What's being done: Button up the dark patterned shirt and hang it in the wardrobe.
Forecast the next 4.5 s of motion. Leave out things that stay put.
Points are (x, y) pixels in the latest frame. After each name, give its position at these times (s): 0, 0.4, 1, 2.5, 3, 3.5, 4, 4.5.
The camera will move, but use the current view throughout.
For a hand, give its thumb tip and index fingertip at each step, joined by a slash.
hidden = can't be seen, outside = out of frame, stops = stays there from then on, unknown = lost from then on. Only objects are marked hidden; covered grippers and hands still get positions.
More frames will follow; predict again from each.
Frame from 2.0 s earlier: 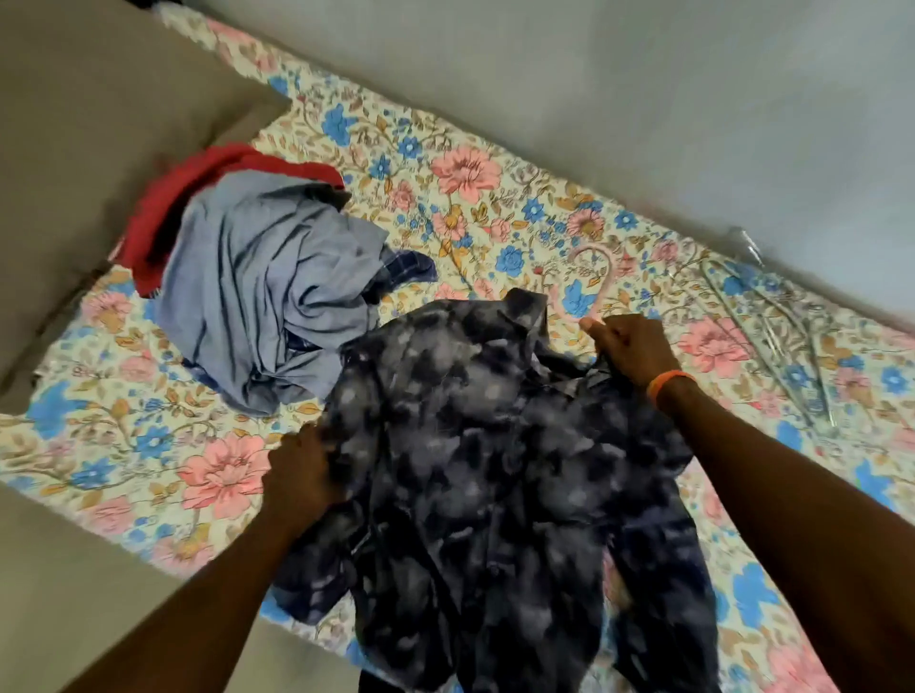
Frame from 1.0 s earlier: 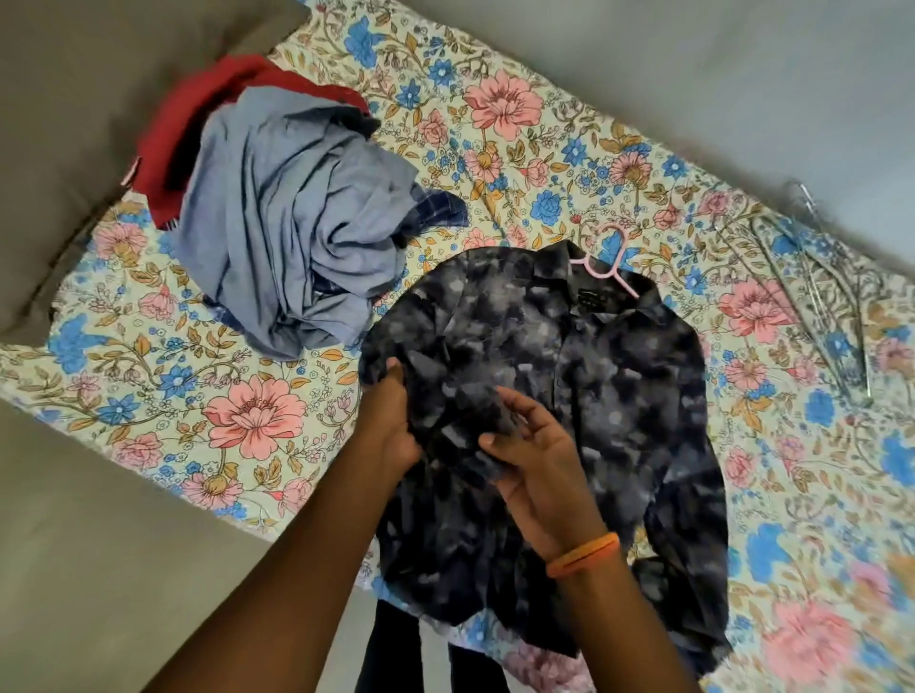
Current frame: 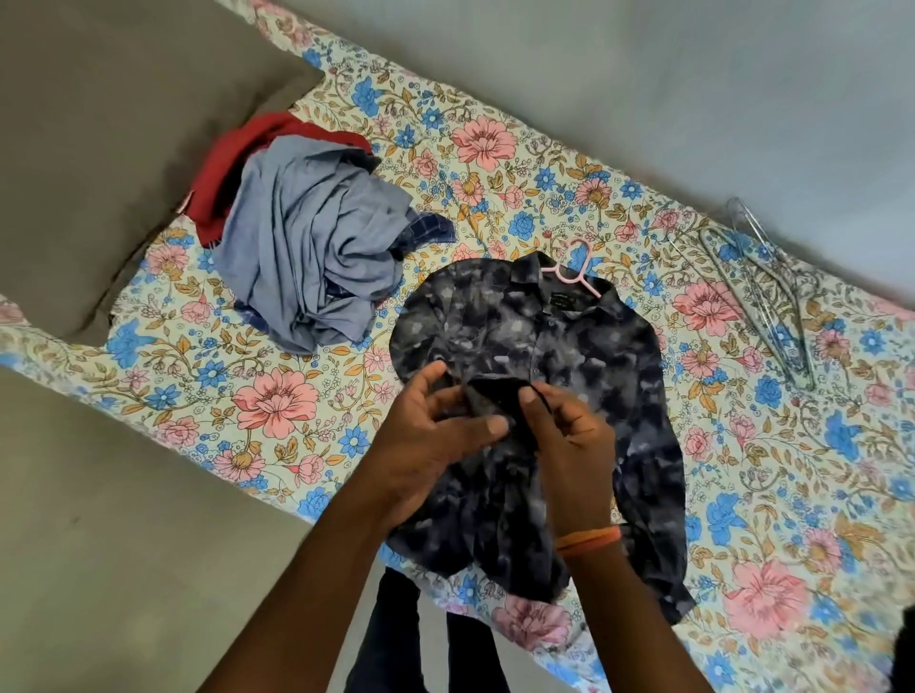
dark patterned shirt: (532, 393) (542, 407) (561, 410) (615, 471) (640, 535) (637, 547) (680, 556) (670, 508)
left hand: (498, 428)/(452, 367) (483, 428)/(494, 383) (478, 431)/(508, 398) (503, 454)/(557, 371) (523, 497)/(489, 553) (529, 483)/(478, 508) (564, 458)/(620, 498) (556, 507)/(580, 510)
right hand: (529, 388)/(523, 393) (539, 406)/(540, 385) (538, 433)/(533, 402) (645, 395)/(587, 388) (631, 471)/(611, 429) (654, 469)/(645, 431) (664, 484)/(643, 450) (616, 513)/(588, 482)

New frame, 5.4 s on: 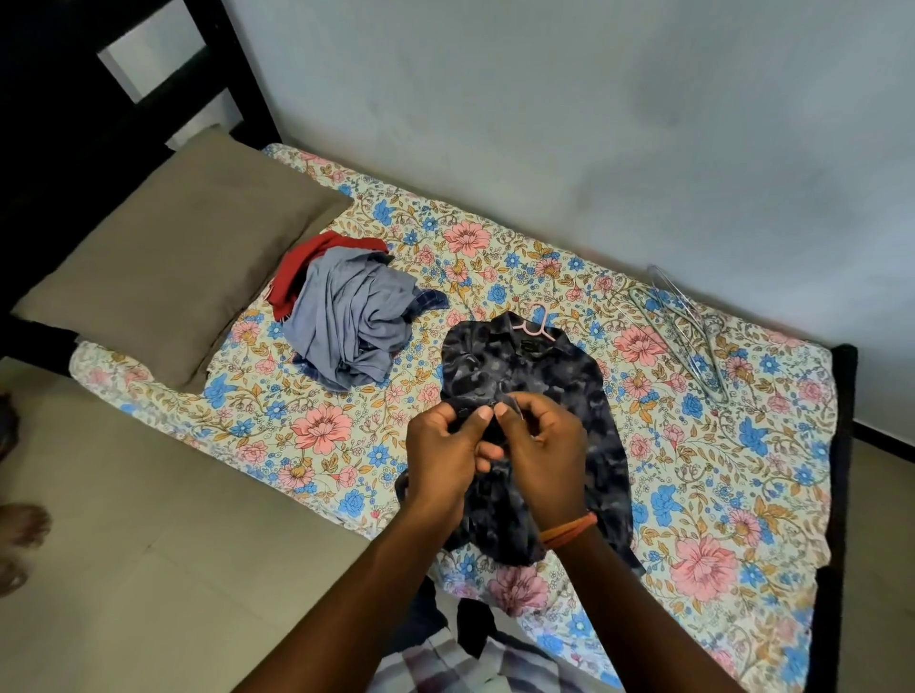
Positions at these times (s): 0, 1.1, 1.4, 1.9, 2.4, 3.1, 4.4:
left hand: (484, 408)/(492, 406) (488, 414)/(488, 418) (487, 404)/(491, 407) (497, 398)/(491, 426) (481, 393)/(482, 404) (436, 402)/(431, 416) (607, 535)/(605, 536)
right hand: (506, 403)/(498, 413) (509, 408)/(506, 423) (504, 409)/(495, 408) (504, 410)/(509, 412) (503, 400)/(503, 407) (458, 417)/(452, 420) (609, 557)/(622, 545)

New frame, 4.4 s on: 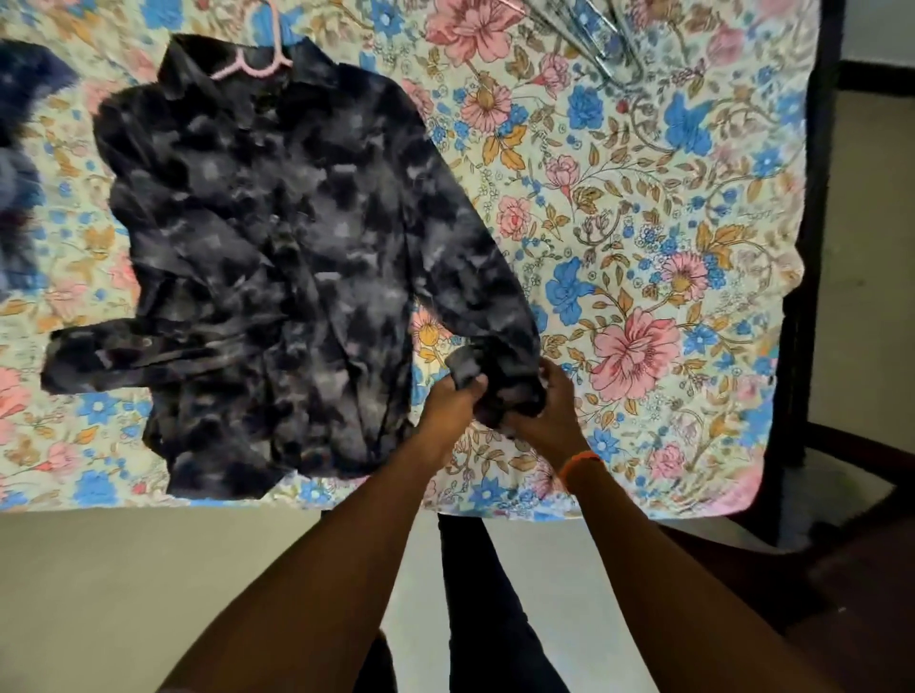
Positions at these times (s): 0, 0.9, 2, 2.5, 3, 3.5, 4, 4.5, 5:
dark patterned shirt: (279, 264) (53, 339) outside outside outside outside outside outside outside
left hand: (484, 379)/(486, 379) (357, 508)/(390, 491) (388, 641)/(411, 571) (399, 652)/(417, 574) (347, 606)/(399, 646) outside/(376, 635) outside outside/(341, 638) (211, 533)/(264, 519)
right hand: (489, 415)/(514, 380) (472, 498)/(441, 478) (488, 667)/(489, 647) (454, 639)/(430, 630) outside/(430, 665) outside outside/(375, 664) outside/(405, 658) (348, 487)/(329, 475)

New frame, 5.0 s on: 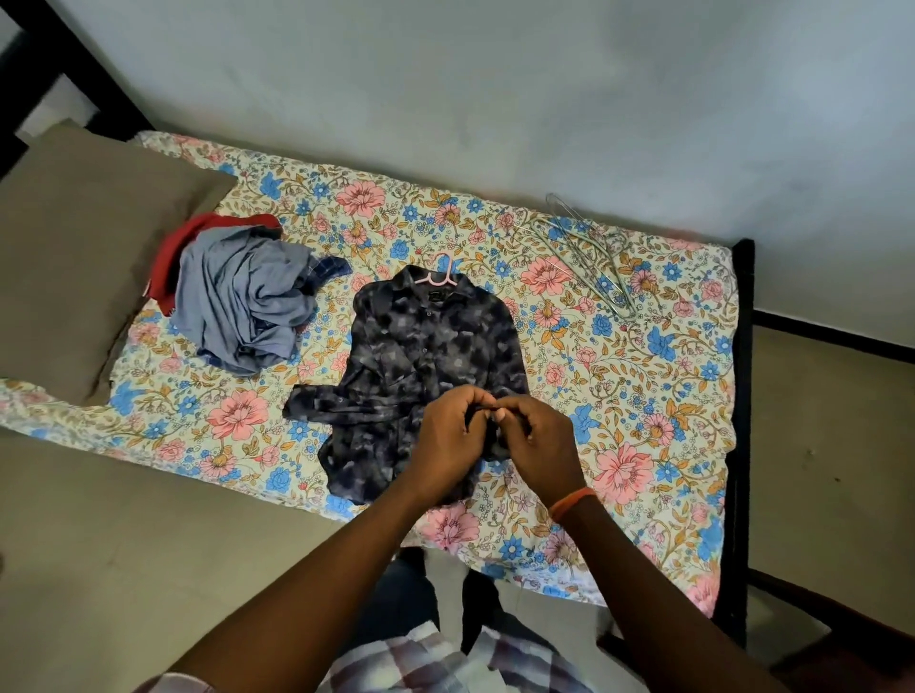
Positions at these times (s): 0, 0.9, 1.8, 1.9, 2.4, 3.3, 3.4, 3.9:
dark patterned shirt: (426, 374) (437, 385) (422, 358) (412, 345) (452, 471) hidden hidden hidden
pink plastic hanger: (437, 279) (436, 281) (424, 245) (419, 232) (561, 257) hidden hidden hidden
left hand: (484, 409)/(494, 408) (401, 358)/(403, 328) (371, 343)/(378, 327) (368, 299)/(363, 288) (476, 238)/(480, 252) unknown
right hand: (506, 410)/(499, 411) (436, 263)/(447, 258) (422, 218)/(427, 220) (418, 206)/(424, 206) (596, 233)/(620, 230) unknown

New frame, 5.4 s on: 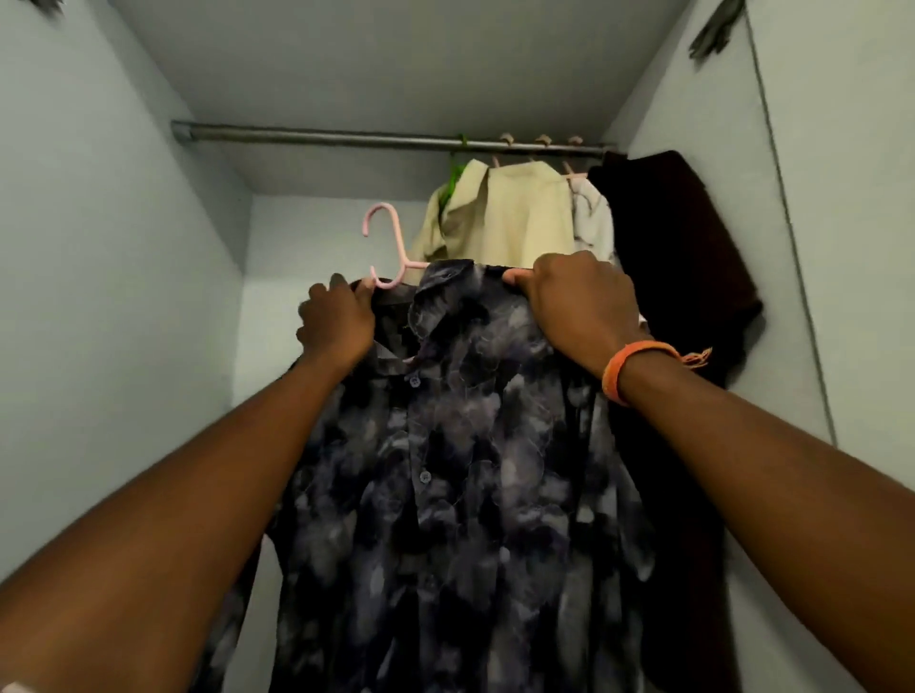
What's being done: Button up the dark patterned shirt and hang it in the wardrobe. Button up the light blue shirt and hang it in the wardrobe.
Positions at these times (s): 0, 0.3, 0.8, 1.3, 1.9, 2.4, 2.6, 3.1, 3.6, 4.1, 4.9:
dark patterned shirt: (457, 493) (450, 400) (448, 349) (442, 366) (437, 384) hidden hidden hidden hidden hidden hidden
pink plastic hanger: (397, 263) (407, 220) (399, 174) (383, 174) (423, 133) hidden hidden hidden hidden hidden hidden
left hand: (361, 278)/(340, 292) (411, 259)/(375, 244) (414, 208)/(410, 217) (400, 218)/(394, 218) (236, 341)/(206, 329) unknown
right hand: (508, 266)/(545, 280) (490, 217)/(512, 217) (461, 179)/(486, 173) (443, 180)/(468, 159) (284, 348)/(325, 313) unknown

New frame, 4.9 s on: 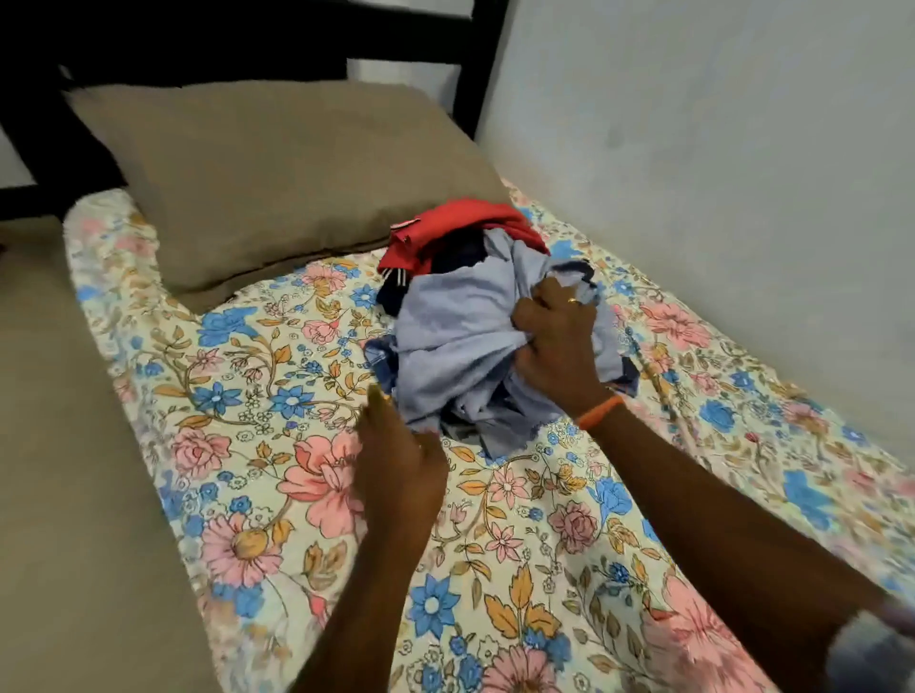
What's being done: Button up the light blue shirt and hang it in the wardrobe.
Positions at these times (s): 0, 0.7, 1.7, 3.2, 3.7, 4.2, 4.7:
light blue shirt: (486, 343) (633, 433) (859, 298) (612, 462) (606, 463) (622, 487) (614, 481)
left hand: (429, 426)/(374, 384) (597, 441)/(600, 427) outside (475, 454)/(487, 447) (636, 535)/(630, 546) (673, 622)/(652, 635) (688, 575)/(684, 575)
right hand: (528, 337)/(522, 320) (687, 417)/(658, 400) outside (786, 333)/(787, 349) (627, 451)/(648, 507) (685, 567)/(681, 570) (674, 571)/(664, 565)

